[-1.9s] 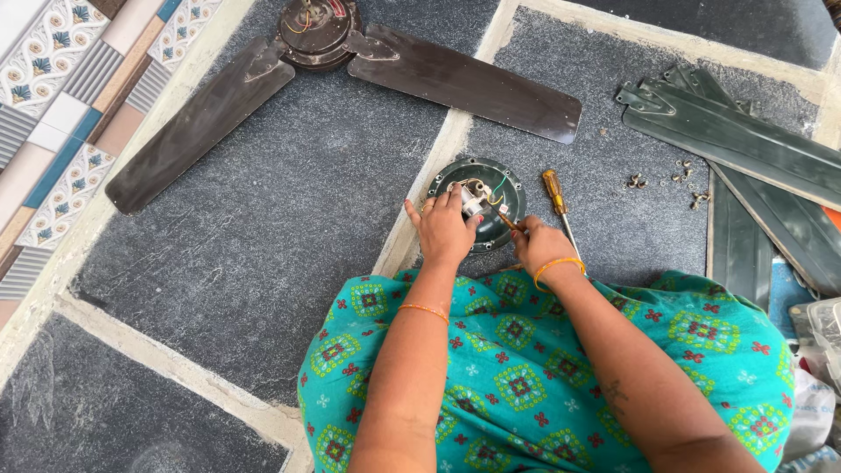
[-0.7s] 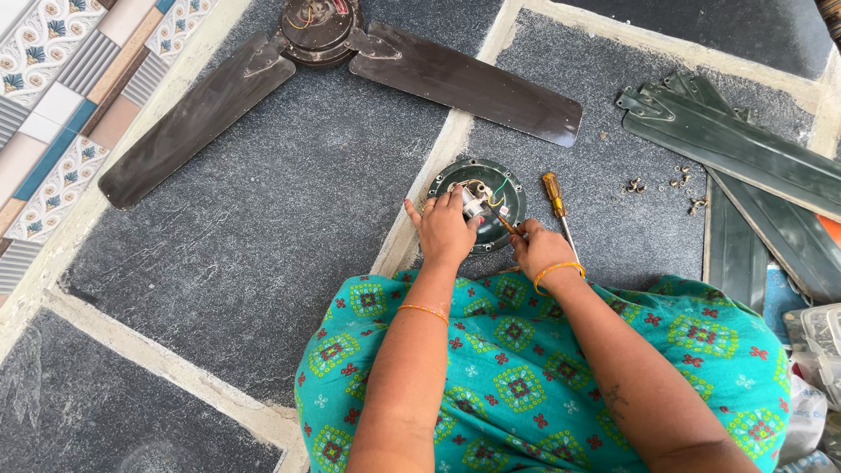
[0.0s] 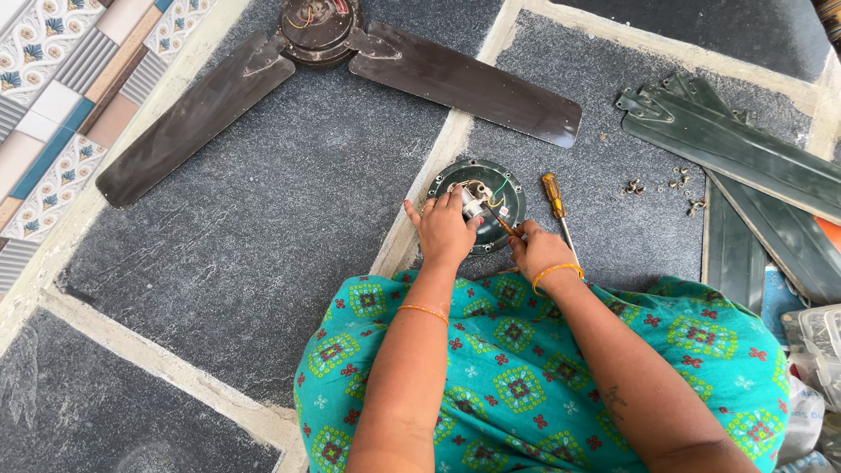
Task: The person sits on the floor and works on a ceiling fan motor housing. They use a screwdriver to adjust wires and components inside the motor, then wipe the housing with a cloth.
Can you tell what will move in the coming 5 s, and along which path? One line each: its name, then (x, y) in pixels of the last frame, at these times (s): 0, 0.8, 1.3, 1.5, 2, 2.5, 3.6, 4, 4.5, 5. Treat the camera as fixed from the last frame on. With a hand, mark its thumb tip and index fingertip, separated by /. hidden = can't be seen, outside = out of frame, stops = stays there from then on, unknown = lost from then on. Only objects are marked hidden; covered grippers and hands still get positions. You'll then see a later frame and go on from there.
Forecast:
right hand: (511, 241)/(520, 238) (510, 240)/(515, 235) (508, 241)/(519, 234) (506, 243)/(519, 235) (512, 235)/(517, 233) (507, 235)/(514, 227) (513, 234)/(515, 240) (512, 235)/(515, 241) (507, 238)/(502, 245) (506, 240)/(504, 242)

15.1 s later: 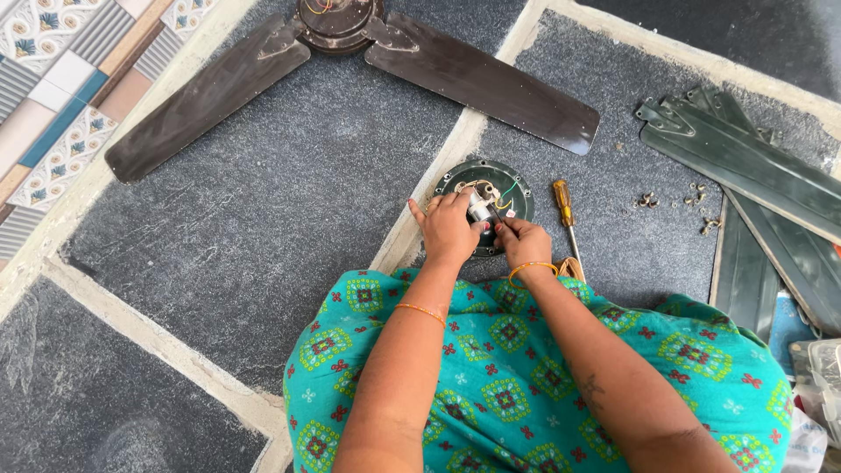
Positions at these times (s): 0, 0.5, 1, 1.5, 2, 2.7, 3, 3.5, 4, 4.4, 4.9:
small thin screwdriver: (501, 222) (501, 223) (499, 226) (502, 226) (502, 212) (513, 203) (511, 203) (508, 205) (514, 204) (509, 205) (506, 205)
right hand: (500, 225)/(499, 223) (503, 227)/(501, 226) (509, 223)/(498, 231) (499, 234)/(503, 228) (499, 212)/(500, 227) stops

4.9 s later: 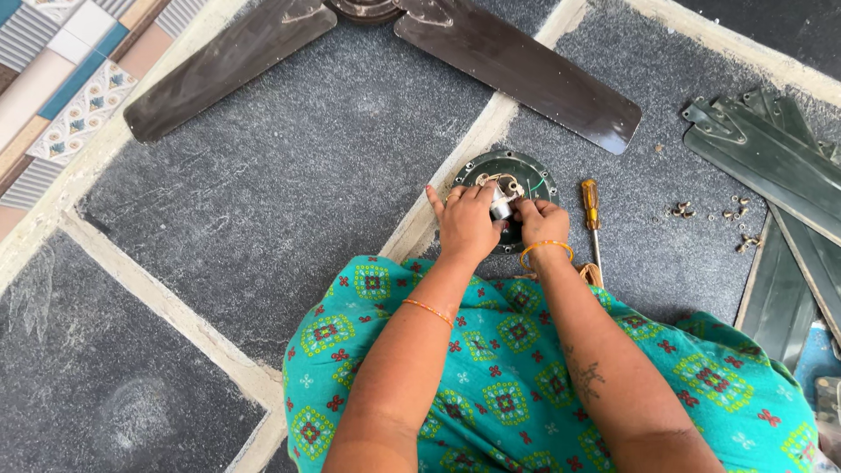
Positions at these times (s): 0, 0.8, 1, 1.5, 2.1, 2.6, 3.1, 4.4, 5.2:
small thin screwdriver: (530, 197) (528, 199) (533, 199) (534, 198) (529, 199) (535, 198) (535, 199) (535, 198) (656, 212)
right hand: (521, 201)/(516, 212) (517, 199)/(516, 217) (518, 199)/(514, 216) (517, 203)/(516, 217) (516, 201)/(514, 217) (516, 204)/(515, 206) (516, 203)/(515, 208) (516, 205)/(516, 209) (611, 189)/(608, 185)

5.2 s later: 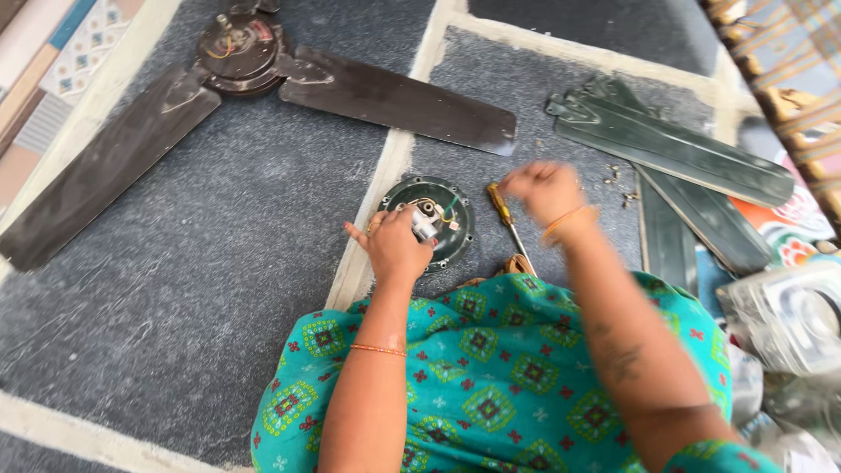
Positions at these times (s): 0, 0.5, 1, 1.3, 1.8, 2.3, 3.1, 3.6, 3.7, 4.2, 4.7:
small thin screwdriver: (553, 197) (609, 189) (588, 195) (593, 193) (583, 169) (544, 189) (468, 227) (462, 226) (455, 226) (458, 244) (491, 221)
white cylindrical capacitor with wires: (422, 225) (418, 217) (418, 216) (421, 214) (428, 207) (403, 198) (397, 212) (409, 215) (416, 226) (428, 225) (425, 223)
left hand: (433, 246)/(415, 210) (428, 235)/(406, 201) (432, 234)/(408, 201) (432, 232)/(410, 196) (431, 227)/(412, 193) (420, 199)/(396, 188) (386, 210)/(398, 197) (400, 215)/(410, 201) (403, 216)/(415, 212) (425, 235)/(409, 216) (435, 237)/(437, 197)
right hand: (507, 188)/(504, 185) (589, 210)/(598, 211) (579, 212)/(592, 210) (583, 205)/(594, 201) (570, 180)/(578, 180) (525, 200)/(520, 196) (465, 233)/(463, 222) (457, 234)/(455, 219) (454, 237)/(448, 221) (459, 255)/(449, 243) (490, 230)/(483, 220)

